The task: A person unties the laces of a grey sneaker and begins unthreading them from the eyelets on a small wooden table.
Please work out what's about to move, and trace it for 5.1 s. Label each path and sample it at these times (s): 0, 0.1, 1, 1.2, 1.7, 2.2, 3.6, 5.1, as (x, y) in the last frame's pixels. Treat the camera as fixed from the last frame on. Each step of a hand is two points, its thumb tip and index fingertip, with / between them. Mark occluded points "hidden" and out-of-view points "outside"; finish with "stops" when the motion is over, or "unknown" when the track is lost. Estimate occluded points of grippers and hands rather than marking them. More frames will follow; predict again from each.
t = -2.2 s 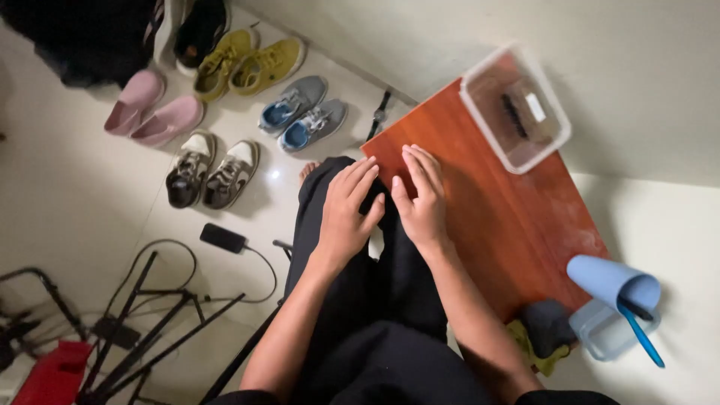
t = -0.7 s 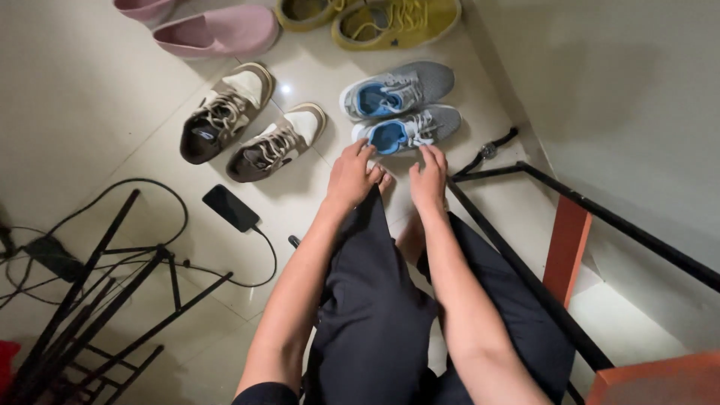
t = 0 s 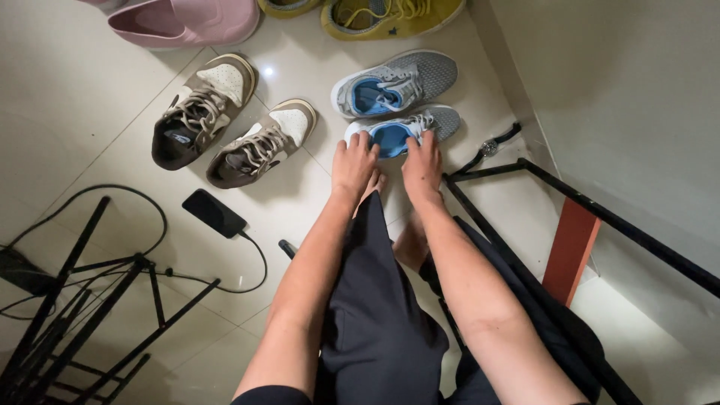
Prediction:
grey sneaker with blue lining: (407, 132) (409, 136) (453, 262) (476, 377) outside outside outside outside
light grey flat shoelace: (422, 121) (422, 121) (456, 245) (482, 335) outside outside outside outside
left hand: (374, 156)/(372, 153) (372, 153)/(372, 152) (388, 262)/(400, 253) outside outside outside outside outside
right hand: (411, 157)/(410, 144) (413, 151)/(414, 145) (496, 263)/(497, 259) outside/(562, 403) outside outside outside outside

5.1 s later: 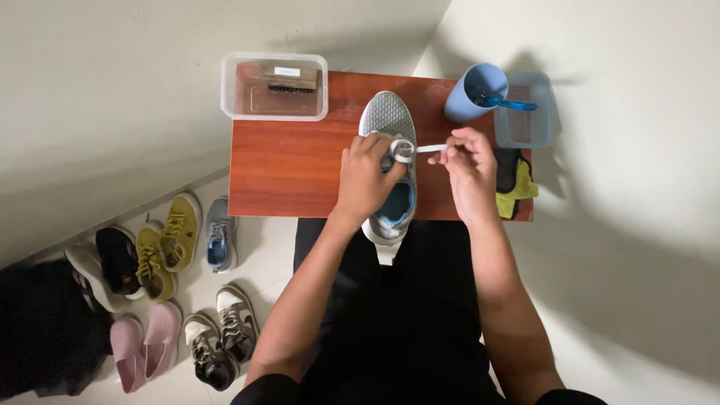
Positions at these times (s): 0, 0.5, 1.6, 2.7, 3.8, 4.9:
light grey flat shoelace: (406, 150) (410, 157) (407, 153) (406, 153) (394, 154) (391, 154)
left hand: (403, 164)/(396, 148) (390, 165)/(393, 158) (411, 154)/(409, 151) (379, 149)/(376, 132) (337, 196)/(325, 170) (372, 174)/(369, 172)
right hand: (446, 150)/(451, 133) (567, 157)/(577, 164) (400, 169)/(405, 159) (453, 161)/(462, 158) (505, 179)/(505, 175) (414, 171)/(411, 171)

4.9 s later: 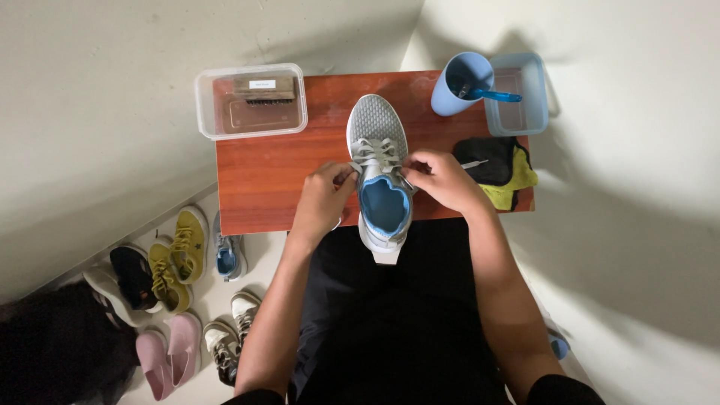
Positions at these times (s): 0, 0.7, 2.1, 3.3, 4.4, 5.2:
grey sneaker with blue lining: (379, 172) (379, 170) (395, 171) (371, 178) (387, 178) (384, 179)
light grey flat shoelace: (376, 156) (377, 155) (396, 157) (362, 160) (385, 161) (385, 163)
left hand: (358, 178)/(356, 176) (355, 175)/(352, 181) (387, 177)/(382, 179) (329, 179)/(330, 184) (355, 174)/(359, 180) (343, 164)/(349, 163)
right hand: (400, 172)/(398, 171) (401, 174)/(404, 168) (425, 172)/(416, 169) (377, 173)/(382, 163) (410, 178)/(411, 180) (418, 181)/(429, 183)

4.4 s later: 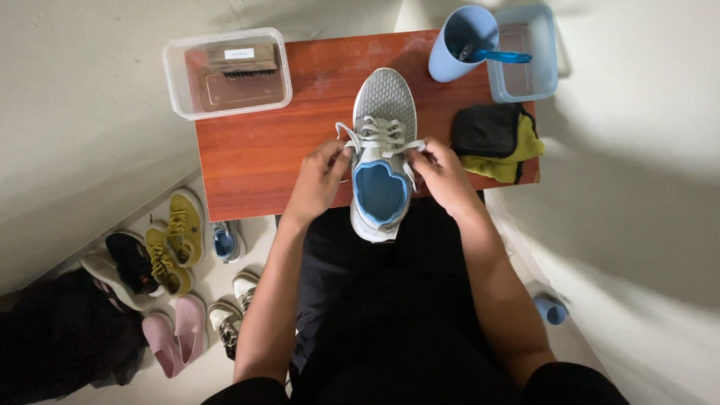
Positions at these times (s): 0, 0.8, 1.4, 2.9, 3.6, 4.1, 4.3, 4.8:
left hand: (348, 152)/(352, 158) (334, 142)/(341, 141) (338, 149)/(340, 152) (355, 159)/(349, 161) (342, 162)/(337, 170) (328, 151)/(330, 154) (300, 145)/(302, 155) (342, 152)/(337, 145)
right hand: (408, 154)/(409, 155) (416, 156)/(428, 158) (400, 152)/(402, 159) (395, 154)/(409, 154) (417, 145)/(428, 160) (428, 137)/(428, 136) (457, 131)/(456, 136) (400, 150)/(403, 152)

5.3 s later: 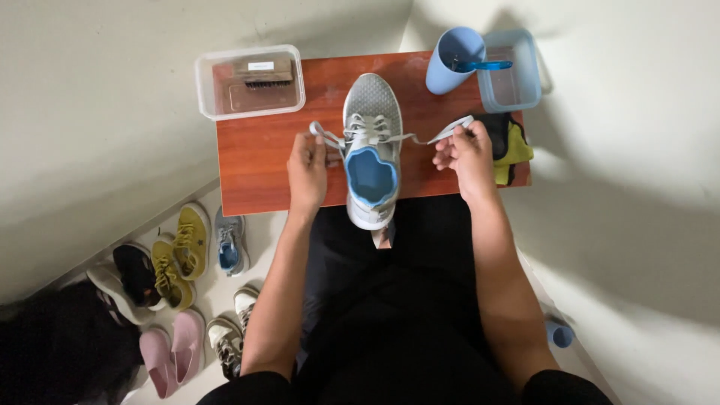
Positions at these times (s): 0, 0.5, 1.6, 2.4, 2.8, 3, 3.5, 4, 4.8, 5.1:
light grey flat shoelace: (369, 132) (365, 130) (366, 130) (366, 129) (367, 129) (367, 127) (354, 125) (369, 127) (379, 130) (378, 126)
left hand: (320, 138)/(325, 136) (315, 135)/(320, 133) (279, 127)/(266, 114) (332, 143)/(335, 142) (321, 136)/(314, 130) (354, 153)/(326, 141) (331, 147)/(328, 141) (353, 157)/(341, 136) (363, 139)/(367, 122) (366, 140)/(368, 133)
right hand: (457, 128)/(457, 132) (384, 157)/(396, 147) (395, 158)/(398, 144) (397, 147)/(391, 139) (400, 142)/(393, 128) (402, 141)/(391, 129) (395, 148)/(385, 133) (406, 144)/(400, 127) (400, 124)/(397, 134) (418, 117)/(395, 129)

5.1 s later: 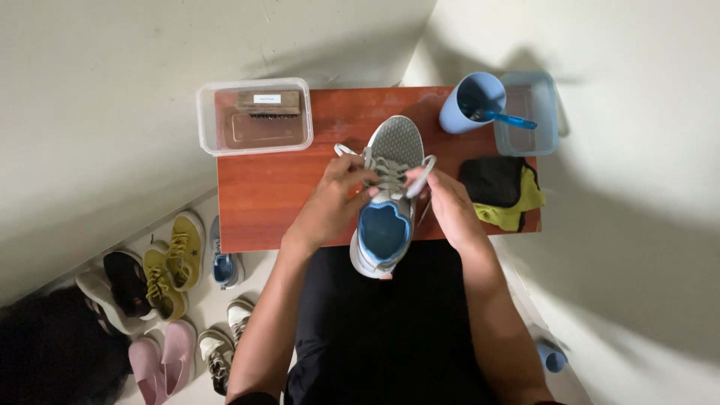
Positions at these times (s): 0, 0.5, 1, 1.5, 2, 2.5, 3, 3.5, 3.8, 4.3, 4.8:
left hand: (375, 192)/(377, 184) (386, 221)/(383, 206) (386, 226)/(377, 207) (386, 220)/(378, 204) (387, 218)/(378, 203) (388, 216)/(378, 199) (390, 214)/(382, 200) (376, 215)/(367, 188) (353, 203)/(353, 193) (350, 207)/(341, 208) (378, 175)/(383, 172)
right hand: (431, 172)/(405, 179) (446, 208)/(439, 219) (452, 201)/(463, 181) (398, 201)/(395, 193) (409, 189)/(410, 187) (400, 193)/(396, 187) (401, 194)/(401, 189) (403, 193)/(402, 188) (404, 192)/(403, 186) (422, 177)/(415, 178) (417, 188)/(412, 180)

